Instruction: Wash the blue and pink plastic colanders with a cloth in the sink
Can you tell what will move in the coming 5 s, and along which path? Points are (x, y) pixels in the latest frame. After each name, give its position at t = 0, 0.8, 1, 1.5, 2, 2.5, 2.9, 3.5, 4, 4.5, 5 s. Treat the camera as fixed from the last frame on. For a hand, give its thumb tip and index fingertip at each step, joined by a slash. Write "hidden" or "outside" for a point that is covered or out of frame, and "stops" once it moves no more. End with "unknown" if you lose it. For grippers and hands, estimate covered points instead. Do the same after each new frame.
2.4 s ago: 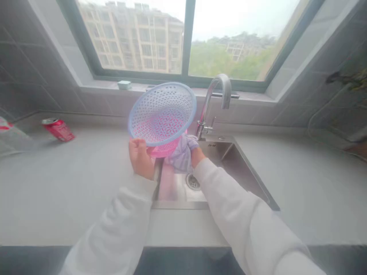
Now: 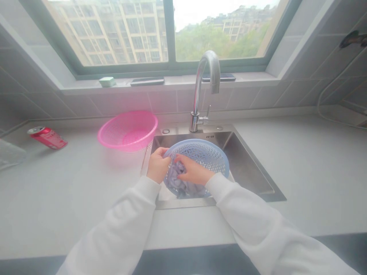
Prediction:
blue plastic colander: (196, 167) (195, 162) (194, 154) (204, 158) (200, 151) (193, 147) (193, 149) (201, 157) (203, 152) (202, 160) (203, 155)
light purple cloth: (182, 180) (181, 173) (184, 161) (193, 152) (183, 159) (182, 159) (183, 159) (186, 167) (184, 160) (187, 172) (185, 164)
left hand: (171, 158)/(171, 153) (169, 154)/(166, 147) (168, 154)/(168, 146) (184, 171)/(183, 144) (188, 169)/(178, 141) (178, 166)/(174, 141) (177, 167)/(174, 142) (181, 172)/(180, 143) stops
right hand: (180, 177)/(173, 163) (185, 173)/(176, 174) (190, 160)/(183, 152) (196, 147)/(199, 140) (179, 166)/(176, 161) (189, 167)/(181, 162) (186, 170)/(180, 159) (183, 162)/(180, 154) (184, 156)/(183, 147) (184, 162)/(181, 156) (184, 157)/(181, 151)

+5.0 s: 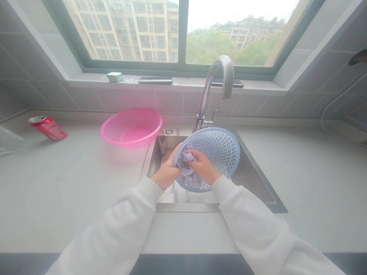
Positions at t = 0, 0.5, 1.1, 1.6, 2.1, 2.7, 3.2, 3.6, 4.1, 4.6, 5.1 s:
blue plastic colander: (207, 159) (206, 164) (207, 159) (200, 156) (210, 156) (208, 164) (197, 163) (201, 168) (198, 161) (197, 158) (198, 162)
light purple cloth: (188, 167) (189, 176) (187, 168) (188, 176) (189, 162) (193, 166) (186, 188) (197, 162) (190, 184) (190, 185) (196, 174)
left hand: (183, 174)/(184, 144) (179, 174)/(184, 146) (185, 167)/(183, 144) (177, 149)/(180, 144) (179, 153)/(189, 146) (182, 155)/(188, 146) (179, 153)/(181, 143) (188, 161)/(188, 147) (185, 162)/(184, 146) (187, 165)/(185, 146) (189, 168)/(185, 149)
right hand: (187, 160)/(185, 153) (187, 170)/(182, 166) (184, 160)/(184, 153) (188, 175)/(184, 175) (188, 154)/(188, 148) (193, 152)/(193, 148) (180, 176)/(175, 172) (195, 148)/(190, 148) (182, 167)/(179, 162) (181, 170)/(179, 165) (194, 155)/(192, 150)

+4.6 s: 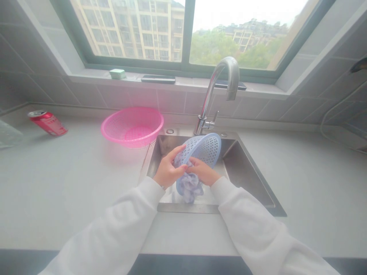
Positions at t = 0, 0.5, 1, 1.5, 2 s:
light purple cloth: (190, 186) (196, 175) (193, 181) (208, 163) (193, 188)
left hand: (188, 166)/(186, 147) (190, 169)/(186, 149) (193, 172)/(187, 146) stops
right hand: (182, 170)/(180, 165) (196, 155)/(193, 151) (188, 164)/(183, 156) (204, 146)/(198, 148) (184, 171)/(181, 167)

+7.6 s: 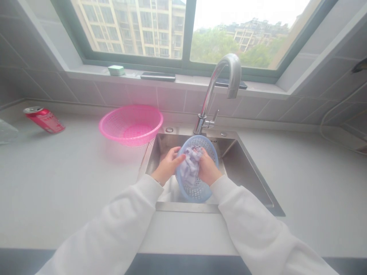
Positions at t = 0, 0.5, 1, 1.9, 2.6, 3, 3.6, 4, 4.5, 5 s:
blue plastic colander: (197, 168) (200, 161) (202, 168) (198, 167) (201, 149) (198, 153) (201, 163) (203, 158) (202, 165) (198, 159)
light purple cloth: (191, 164) (189, 153) (191, 169) (188, 169) (200, 154) (192, 167) (195, 171) (193, 164) (192, 175) (190, 165)
left hand: (186, 154)/(182, 149) (188, 156)/(183, 143) (186, 155)/(186, 145) (176, 152)/(172, 141) (192, 177)/(181, 140) (188, 167)/(176, 139) (189, 171)/(186, 146) (189, 168)/(184, 143) (189, 170)/(187, 147) (188, 165)/(182, 143)
right hand: (191, 151)/(194, 149) (186, 156)/(189, 144) (190, 166)/(186, 154) (191, 166)/(187, 156) (198, 153)/(197, 143) (193, 171)/(185, 162) (195, 164)/(190, 154) (193, 161)/(189, 152) (191, 167)/(186, 158) (189, 166)/(184, 156)

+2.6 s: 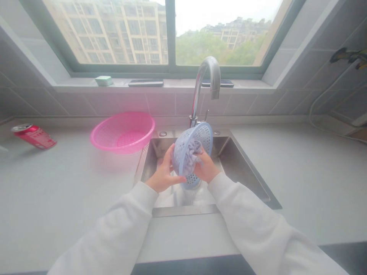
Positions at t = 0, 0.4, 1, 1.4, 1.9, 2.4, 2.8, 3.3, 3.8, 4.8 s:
blue plastic colander: (193, 150) (191, 155) (195, 164) (196, 159) (195, 166) (191, 160) (194, 168) (189, 160) (192, 159) (189, 157)
light purple cloth: (192, 156) (186, 169) (189, 173) (187, 166) (187, 177) (184, 168) (187, 188) (193, 164) (193, 165) (187, 178)
left hand: (186, 179)/(174, 144) (181, 170)/(169, 142) (183, 174)/(179, 149) (182, 170)/(177, 146) (183, 173)/(180, 149) (181, 168)/(175, 146) (180, 165)/(176, 154) (184, 175)/(179, 148) stops
right hand: (190, 154)/(189, 145) (188, 172)/(179, 165) (188, 166)/(183, 156) (186, 163)/(182, 155) (185, 170)/(179, 161) (183, 168)/(178, 158) (183, 180)/(176, 177) (193, 154)/(191, 147) (193, 153)/(185, 149) (181, 167)/(176, 158)

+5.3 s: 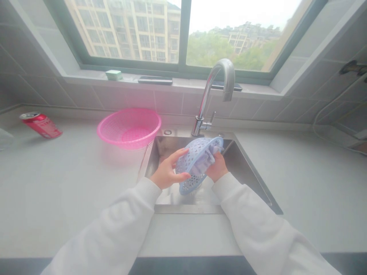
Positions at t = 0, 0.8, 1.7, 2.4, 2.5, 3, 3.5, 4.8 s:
light purple cloth: (206, 160) (199, 168) (200, 165) (197, 165) (205, 155) (189, 185) (198, 172) hidden
left hand: (190, 175)/(188, 151) (187, 173)/(182, 146) (189, 172)/(188, 150) (189, 170)/(187, 151) (191, 171)/(187, 151) (190, 171)/(186, 152) (190, 176)/(186, 149) (185, 171)/(181, 145)
right hand: (206, 147)/(196, 148) (198, 155)/(195, 149) (201, 154)/(196, 149) (201, 153)/(197, 149) (208, 147)/(200, 146) (188, 172)/(181, 162) (193, 159)/(187, 153) unknown

